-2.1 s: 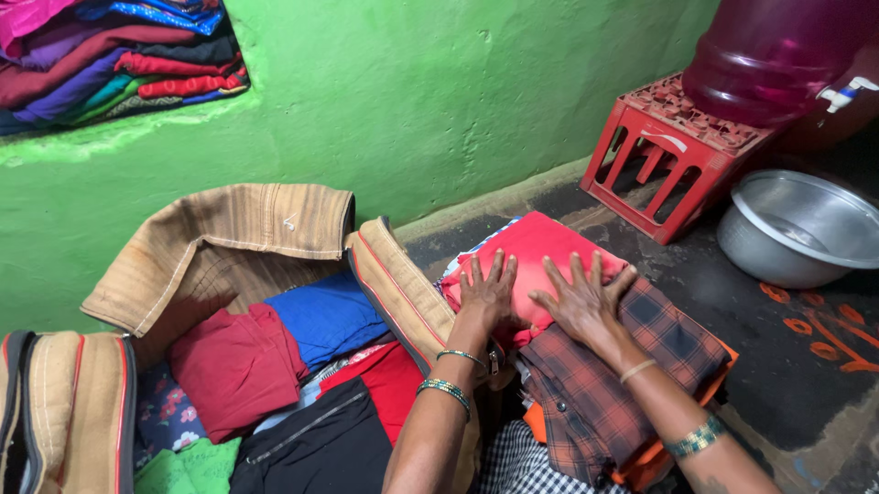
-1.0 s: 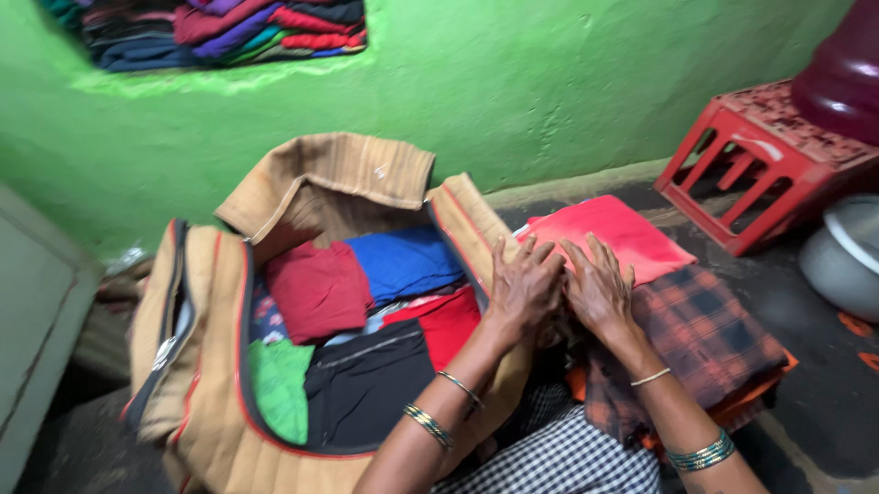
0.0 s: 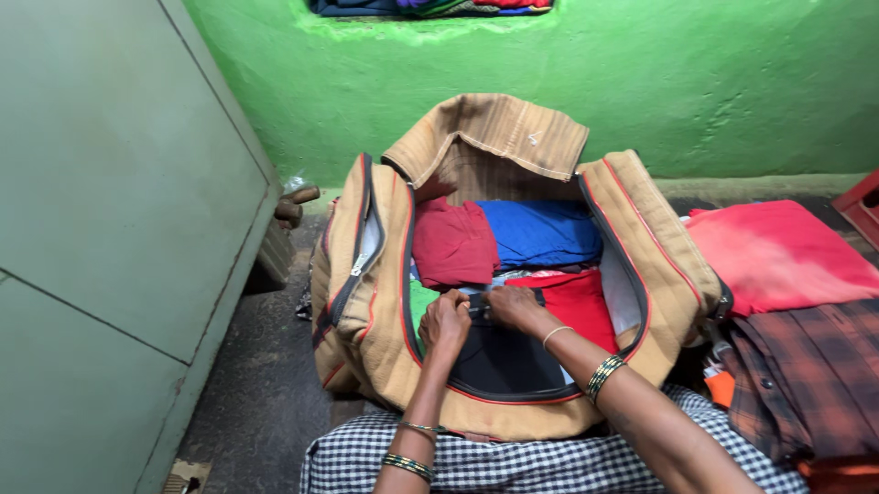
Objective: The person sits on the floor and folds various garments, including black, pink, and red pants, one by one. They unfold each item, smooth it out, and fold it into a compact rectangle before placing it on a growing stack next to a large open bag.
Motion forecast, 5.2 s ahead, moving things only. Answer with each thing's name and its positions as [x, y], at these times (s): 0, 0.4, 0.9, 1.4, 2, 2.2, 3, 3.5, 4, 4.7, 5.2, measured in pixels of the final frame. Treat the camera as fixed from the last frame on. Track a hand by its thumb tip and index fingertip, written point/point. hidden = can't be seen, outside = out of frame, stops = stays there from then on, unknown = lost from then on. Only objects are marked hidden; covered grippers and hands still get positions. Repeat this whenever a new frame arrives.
black pants: [503, 350] [500, 350] [497, 341] [508, 338] [514, 338] [527, 341] [557, 330] [566, 322] [562, 334] [552, 295] [553, 311]
left hand: [465, 301]/[464, 297] [460, 303]/[460, 299] [440, 303]/[430, 287] [492, 316]/[480, 310] [511, 291]/[507, 291] [518, 275]/[520, 280] [560, 310]/[570, 260] [575, 261]/[582, 222] [568, 246]/[583, 224] [468, 318]/[457, 304] [477, 348]/[440, 326]
right hand: [489, 314]/[486, 302] [497, 322]/[492, 308] [500, 287]/[503, 286] [537, 283]/[544, 288] [559, 282]/[554, 278] [545, 314]/[536, 282] [603, 307]/[590, 260] [633, 247]/[606, 211] [599, 268]/[585, 218] [629, 248]/[626, 198] [614, 263]/[612, 225]

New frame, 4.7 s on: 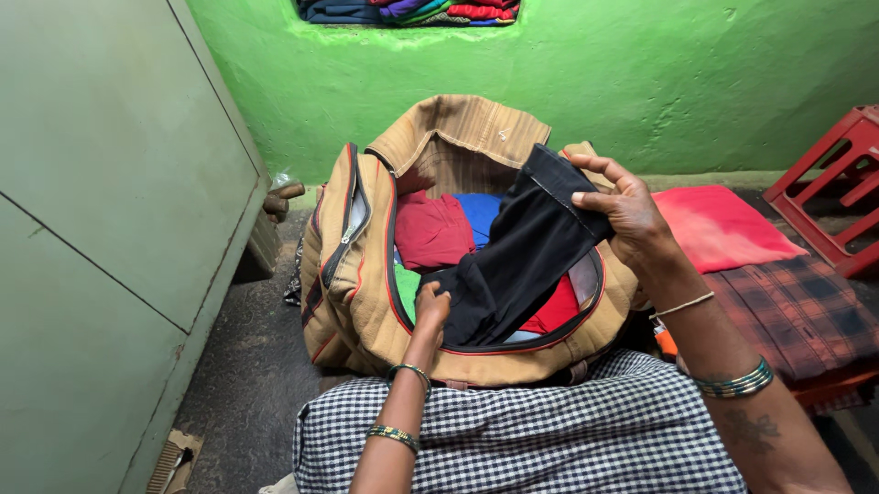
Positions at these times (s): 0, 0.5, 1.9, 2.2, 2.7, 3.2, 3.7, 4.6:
black pants: [519, 261] [522, 280] [513, 282] [521, 281] [524, 280] [543, 222] [534, 242] [527, 232]
left hand: [447, 292]/[436, 281] [456, 323]/[421, 306] [441, 329]/[427, 299] [437, 314]/[430, 290] [440, 299]/[436, 287] [447, 191]/[452, 195] [483, 189]/[490, 194] [501, 181]/[499, 191]
right hand: [575, 199]/[571, 160] [568, 222]/[565, 192] [543, 211]/[530, 187] [568, 218]/[555, 192] [584, 203]/[576, 177] [623, 153]/[623, 124] [586, 171]/[583, 144] [538, 192]/[539, 190]

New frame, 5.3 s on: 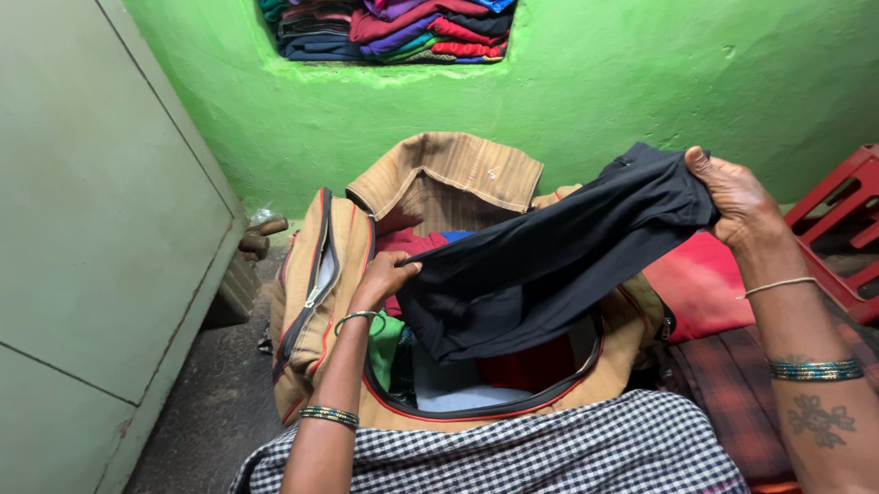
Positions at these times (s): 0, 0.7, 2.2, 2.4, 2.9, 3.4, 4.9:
black pants: [549, 263] [538, 302] [528, 274] [534, 283] [534, 212] [583, 208] [519, 247]
left hand: [418, 266]/[412, 270] [589, 241]/[528, 208] [550, 145]/[543, 158] [540, 140]/[573, 160] [447, 271]/[445, 277] [451, 292]/[467, 290] [387, 211]/[404, 215]
right hand: [698, 149]/[678, 160] [595, 192]/[559, 220] [558, 168]/[549, 167] [553, 184]/[565, 163] [583, 121]/[566, 104] [723, 81]/[713, 39] [664, 219]/[668, 199]

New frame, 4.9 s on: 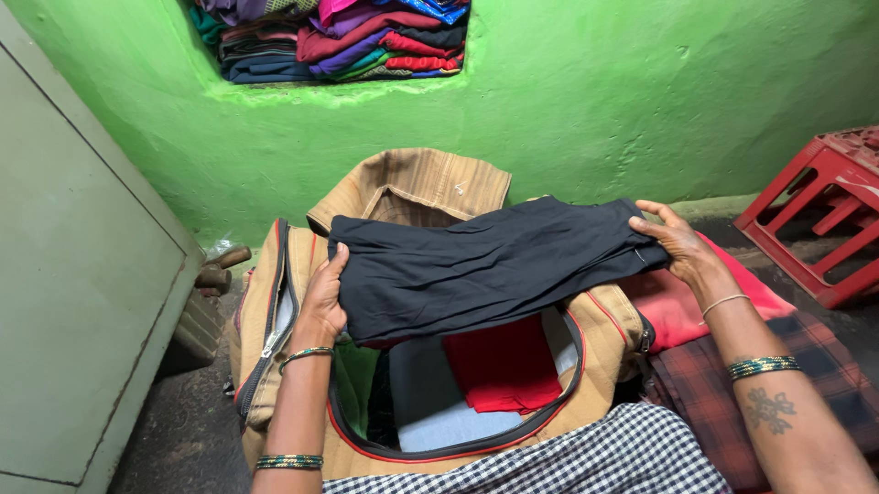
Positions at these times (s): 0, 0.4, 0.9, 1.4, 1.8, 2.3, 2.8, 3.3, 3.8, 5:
black pants: [488, 268] [516, 258] [515, 264] [487, 267] [489, 269] [496, 267] [539, 264] [511, 277] [518, 280] [495, 274]
left hand: [342, 244]/[363, 245] [367, 224]/[386, 221] [372, 232]/[390, 228] [409, 220]/[426, 219] [413, 226]/[433, 227] [412, 224]/[431, 223] [428, 250]/[446, 247] [464, 241]/[481, 237] [469, 247]/[485, 244] [569, 279]/[508, 220]
right hand: [632, 226]/[634, 204] [665, 198]/[665, 161] [654, 223]/[654, 184] [541, 270]/[523, 230] [550, 251]/[543, 234] [573, 236]/[575, 221] [627, 217]/[635, 210] [541, 262]/[556, 233] [539, 262]/[559, 224] [550, 243]/[522, 236]

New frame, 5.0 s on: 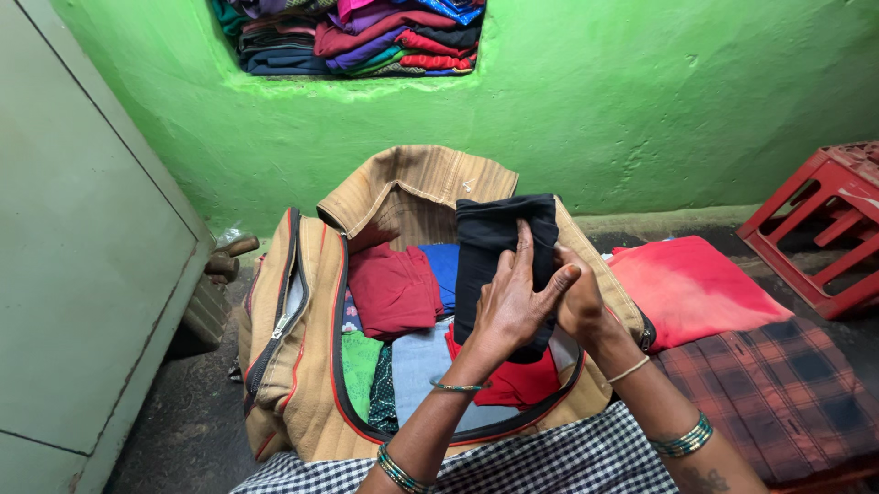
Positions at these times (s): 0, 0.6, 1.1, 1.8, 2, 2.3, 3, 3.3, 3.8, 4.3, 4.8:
black pants: [503, 268] [528, 302] [521, 325] [507, 312] [502, 311] [500, 319] [494, 291] [495, 301] [495, 306] [497, 304] [494, 311]
left hand: [577, 272]/[517, 214] [490, 242]/[476, 223] [464, 216]/[467, 235] [496, 310]/[477, 267] [492, 308]/[474, 265] [489, 322]/[470, 273] [460, 328]/[484, 266] [469, 315]/[492, 282] [482, 319]/[495, 295] [467, 311]/[457, 275] [474, 297]/[457, 277]
right hand: [558, 239]/[529, 231] [558, 240]/[520, 243] [544, 262]/[511, 275] [543, 258]/[542, 231] [535, 256]/[536, 242] [548, 252]/[548, 259] [545, 238]/[547, 251] [546, 248]/[541, 245] [545, 262]/[537, 249] [571, 228]/[549, 237] [572, 252]/[505, 257]

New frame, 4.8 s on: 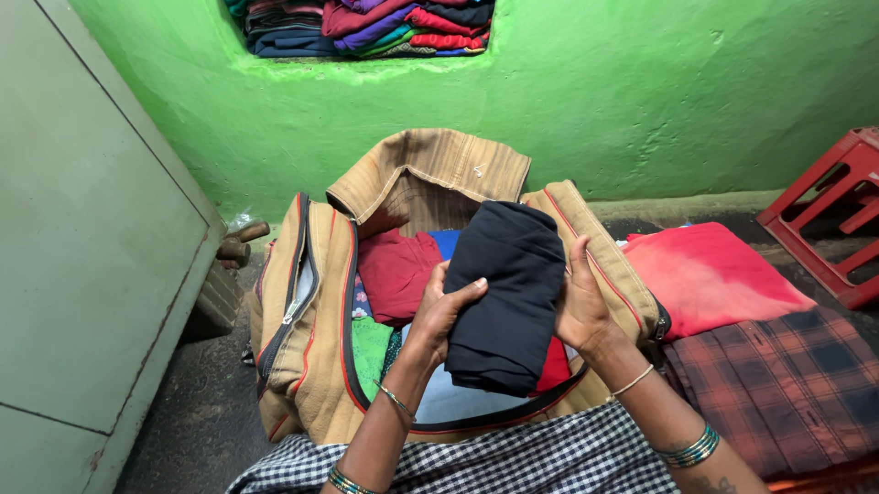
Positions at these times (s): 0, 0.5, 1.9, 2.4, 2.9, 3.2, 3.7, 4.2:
black pants: [504, 296] [513, 305] [524, 294] [539, 279] [540, 260] [625, 242] [725, 250] [722, 259]
left hand: [484, 282]/[467, 263] [495, 246]/[472, 208] [515, 313]/[500, 271] [527, 338]/[509, 295] [497, 297]/[483, 280] [570, 265]/[551, 241] [671, 245]/[668, 212] [696, 258]/[683, 240]
right hand: [584, 236]/[515, 242] [536, 247]/[516, 241] [591, 226]/[540, 225] [577, 229]/[561, 215] [582, 238]/[588, 213] [673, 229]/[697, 206] [762, 251]/[805, 231] [746, 234]/[776, 212]

